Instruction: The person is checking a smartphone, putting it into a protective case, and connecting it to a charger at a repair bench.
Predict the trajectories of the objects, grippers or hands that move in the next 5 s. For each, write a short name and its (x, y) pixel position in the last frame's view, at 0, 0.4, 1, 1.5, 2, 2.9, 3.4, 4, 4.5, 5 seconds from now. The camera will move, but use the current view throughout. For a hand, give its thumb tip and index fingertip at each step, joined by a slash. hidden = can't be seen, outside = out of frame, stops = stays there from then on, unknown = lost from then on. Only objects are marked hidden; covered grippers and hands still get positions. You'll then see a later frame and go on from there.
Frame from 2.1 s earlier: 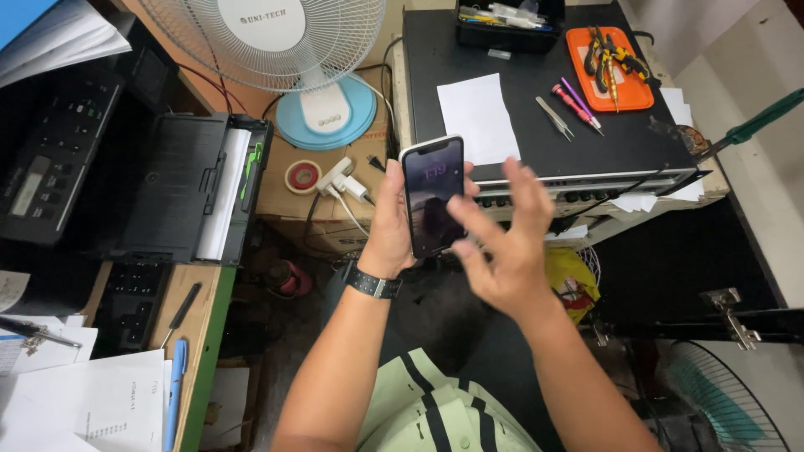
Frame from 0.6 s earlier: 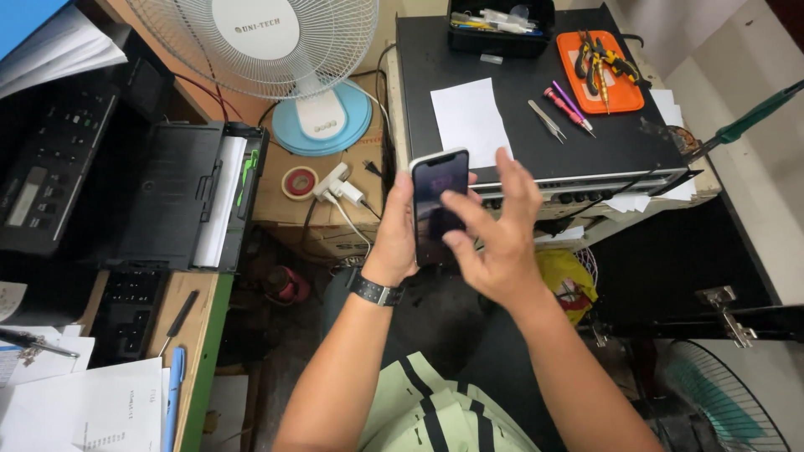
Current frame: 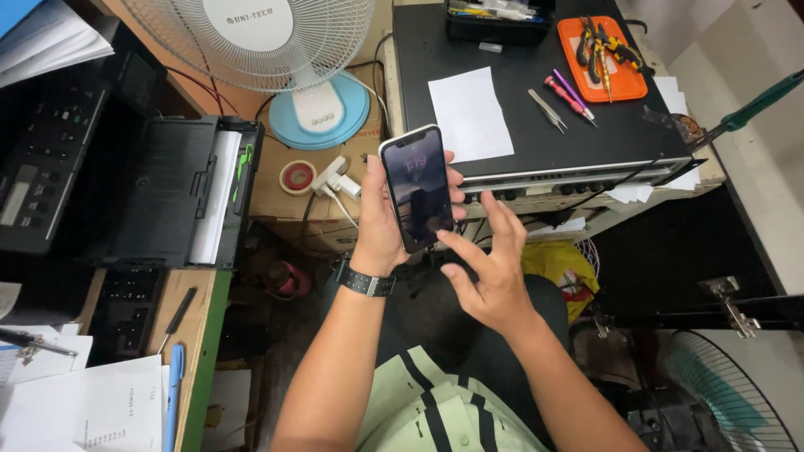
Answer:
white smartphone: (418, 188) (425, 194) (448, 204) (424, 195) (433, 198) (438, 209) (434, 203) (300, 213) (316, 172) (299, 169)
left hand: (373, 157)/(454, 155) (381, 162)/(461, 162) (416, 172)/(468, 165) (380, 162)/(459, 161) (389, 165)/(472, 169) (433, 194)/(442, 161) (396, 221)/(391, 185) outside/(69, 435) outside outside
right hand: (443, 266)/(438, 233) (443, 257)/(444, 222) (434, 231)/(430, 192) (449, 266)/(440, 233) (487, 247)/(493, 215) (416, 265)/(448, 188) (447, 240)/(408, 229) (327, 277)/(284, 225) (309, 141)/(287, 155) (269, 105)/(241, 117)

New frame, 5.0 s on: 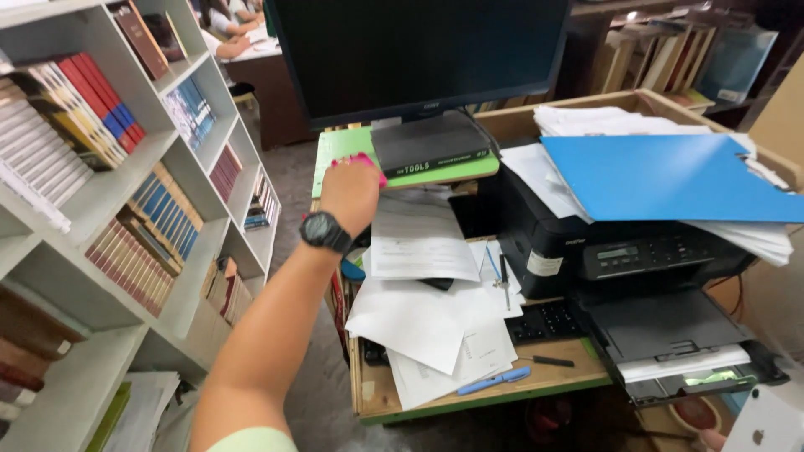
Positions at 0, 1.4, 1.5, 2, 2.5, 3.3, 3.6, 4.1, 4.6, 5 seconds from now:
white smartphone: (763, 427) outside outside outside outside outside outside outside outside outside
pink phone case: (361, 167) outside outside outside outside stops
left hand: (368, 182)/(370, 187) outside outside outside outside outside outside outside outside outside
right hand: outside/(774, 350) outside outside outside outside outside outside outside outside outside

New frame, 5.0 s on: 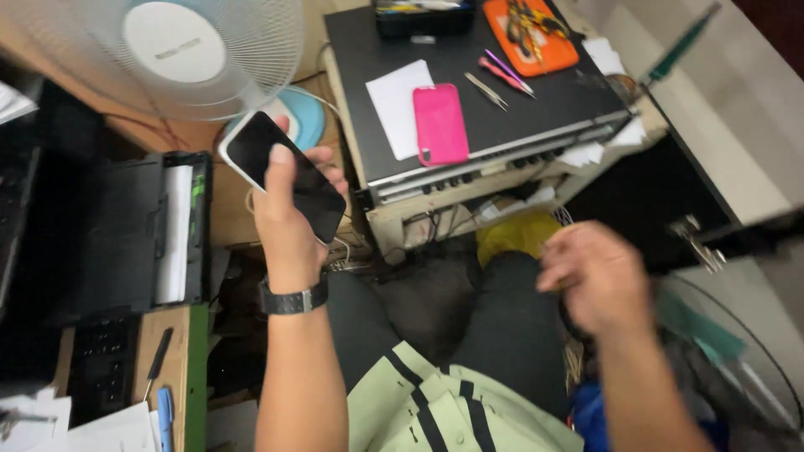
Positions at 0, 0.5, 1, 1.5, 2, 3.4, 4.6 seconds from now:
white smartphone: (285, 176) (439, 211) (459, 233) (426, 231) (427, 241) (417, 237) (423, 250)
black charging cable: (472, 274) (546, 326) (546, 326) (565, 308) hidden hidden hidden
left hand: (280, 150)/(285, 125) (455, 203)/(462, 172) (460, 212)/(500, 218) (424, 215)/(448, 188) (414, 231)/(453, 198) (392, 213)/(441, 208) (399, 229)/(450, 257)
right hand: (568, 243)/(550, 247) (623, 327)/(639, 312) (506, 309)/(505, 287) (580, 299)/(584, 304) (546, 311)/(533, 291) (504, 280)/(512, 254) (465, 243)/(458, 210)

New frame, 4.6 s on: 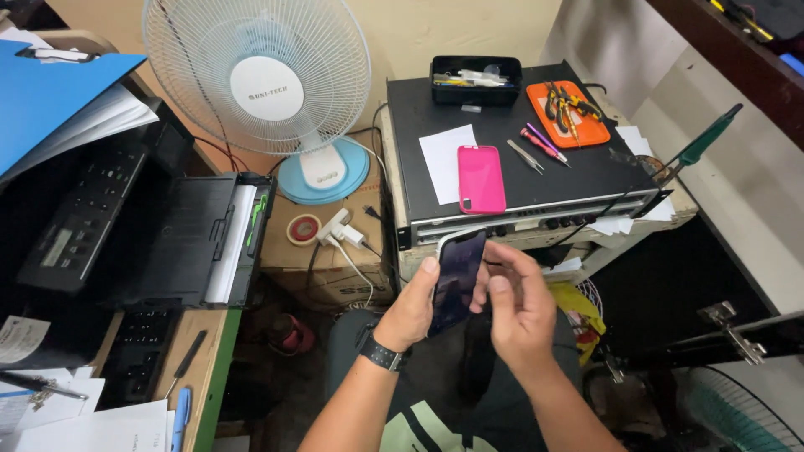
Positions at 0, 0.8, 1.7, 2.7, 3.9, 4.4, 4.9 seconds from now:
white smartphone: (456, 280) (455, 283) (448, 287) (449, 292) (454, 253) (490, 251) (521, 258)
left hand: (438, 257)/(481, 291) (431, 261)/(481, 274) (414, 259)/(464, 252) (423, 267)/(462, 257) (444, 239)/(455, 221) (472, 244)/(467, 221) (491, 237)/(491, 215)
right hand: (497, 277)/(492, 247) (495, 282)/(490, 252) (479, 289)/(476, 257) (483, 295)/(485, 266) (477, 302)/(494, 257) (532, 269)/(481, 261) (558, 259)/(500, 254)

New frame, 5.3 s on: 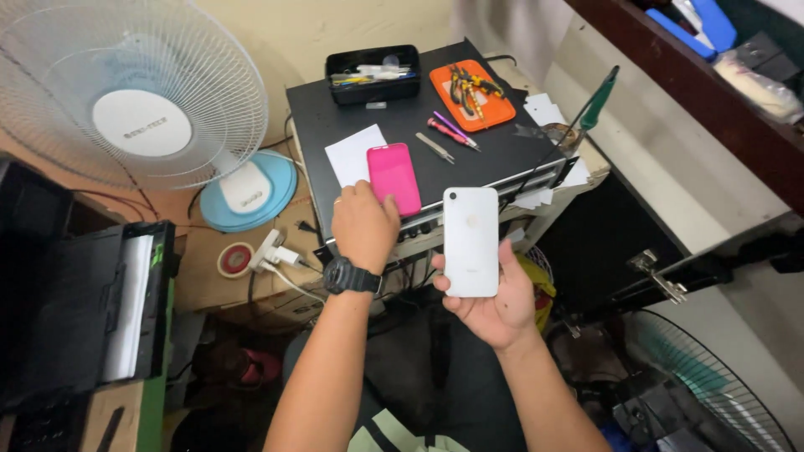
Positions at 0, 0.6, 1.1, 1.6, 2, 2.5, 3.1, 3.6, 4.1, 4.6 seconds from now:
white smartphone: (471, 242) (474, 217) (404, 247) (402, 266) (405, 264) (401, 275) (393, 282) (409, 290) (390, 278) (391, 282)
pink phone case: (394, 178) (402, 179) (386, 235) (397, 265) (402, 266) (399, 277) (392, 283) (408, 291) (389, 278) (389, 282)
left hand: (390, 201)/(369, 195) (361, 181)/(362, 172) (359, 197)/(376, 196) (356, 197)/(395, 214) (377, 228)/(391, 220) (373, 245)/(391, 229) (374, 261)/(371, 236) (389, 265)/(387, 246) (366, 260)/(361, 240) (369, 269)/(363, 240)
right hand: (507, 239)/(451, 241) (495, 252)/(481, 212) (414, 283)/(408, 233) (413, 301)/(406, 254) (410, 299)/(405, 251) (408, 309)/(401, 260) (443, 293)/(447, 237) (452, 285)/(438, 275) (428, 303)/(413, 290) (426, 299)/(424, 273)

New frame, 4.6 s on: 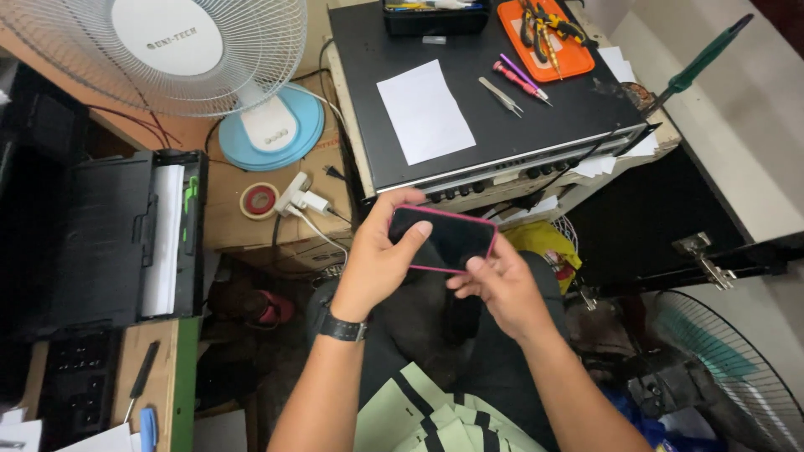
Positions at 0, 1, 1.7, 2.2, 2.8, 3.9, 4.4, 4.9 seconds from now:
white smartphone: (441, 240) (501, 222) (483, 218) (508, 211) (443, 218) (469, 218) (500, 236) (531, 292)
pink phone case: (441, 240) (501, 224) (481, 217) (508, 207) (443, 218) (469, 218) (500, 236) (531, 292)
black charging cable: hidden hidden hidden hidden hidden (573, 276) (572, 279) (591, 234)
left hand: (426, 224)/(420, 191) (533, 276)/(542, 256) (534, 266)/(549, 250) (479, 222)/(488, 206) (454, 184)/(470, 170) (491, 220)/(504, 193) (523, 237)/(535, 213) (552, 306)/(569, 278)
right hand: (471, 261)/(470, 233) (492, 223)/(487, 192) (470, 232)/(472, 217) (444, 238)/(456, 241) (457, 244)/(443, 243) (586, 275)/(574, 266) (584, 279)/(584, 272) (576, 253)/(598, 227)

